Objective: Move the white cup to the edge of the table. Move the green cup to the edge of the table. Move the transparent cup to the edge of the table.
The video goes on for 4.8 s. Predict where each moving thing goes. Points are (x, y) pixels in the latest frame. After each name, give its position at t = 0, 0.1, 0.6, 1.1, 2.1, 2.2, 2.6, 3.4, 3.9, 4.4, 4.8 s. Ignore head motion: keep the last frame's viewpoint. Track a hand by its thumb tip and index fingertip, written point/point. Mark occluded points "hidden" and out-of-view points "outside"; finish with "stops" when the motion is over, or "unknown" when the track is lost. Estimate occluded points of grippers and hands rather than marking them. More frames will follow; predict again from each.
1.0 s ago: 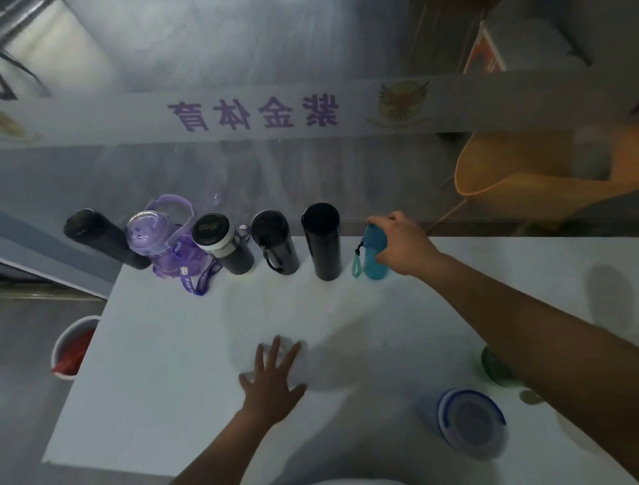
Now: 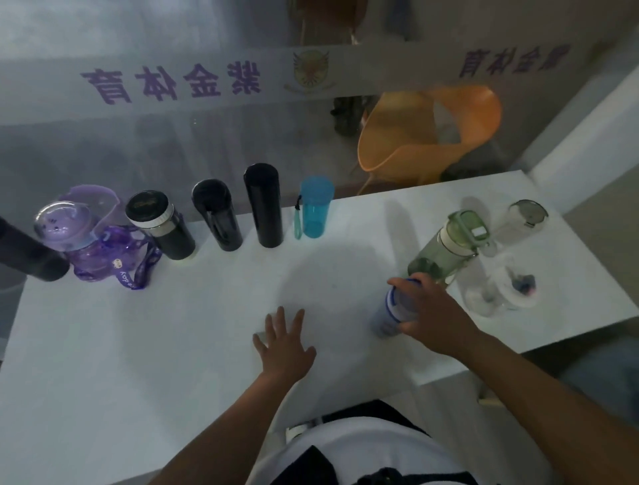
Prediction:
white cup with blue-rimmed lid: (393, 309) (392, 309) (370, 216) (361, 201) (366, 194) stops
green bottle with flip lid: (448, 250) (448, 250) (448, 250) (448, 250) (450, 247) (449, 244) (435, 191) (416, 183) stops
transparent cup with grey lid: (516, 224) (516, 224) (516, 224) (516, 224) (516, 224) (516, 224) (516, 224) (516, 224) (516, 224) (504, 210) (471, 184)
left hand: (313, 344)/(298, 308) (311, 349)/(299, 313) (304, 347)/(298, 311) (306, 342)/(296, 305) (347, 319)/(329, 286) (347, 321)/(330, 286) (342, 323)/(331, 287) (360, 325)/(340, 291) (412, 313)/(390, 283) (417, 315)/(399, 282) (421, 317)/(399, 285)
right hand: (402, 326)/(389, 283) (398, 318)/(388, 276) (373, 214)/(364, 186) (365, 194)/(355, 168) (448, 247)/(463, 204) (448, 239)/(460, 199) (434, 179)/(445, 146) (417, 168)/(427, 134) (502, 208)/(520, 182) (497, 221)/(494, 194) (472, 194)/(460, 165)

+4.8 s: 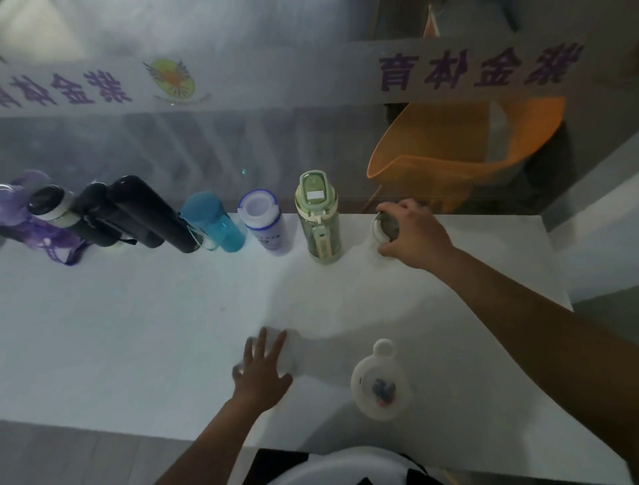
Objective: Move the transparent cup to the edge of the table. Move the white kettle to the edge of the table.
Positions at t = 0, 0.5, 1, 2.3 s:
white kettle with loop and figurine lid: (380, 385) (380, 385) (380, 385) (446, 258)
left hand: (290, 373)/(283, 329) (296, 384)/(287, 338) stops
right hand: (381, 249)/(380, 206) (376, 243)/(370, 200) (354, 365)/(364, 309) (432, 263)/(466, 213)

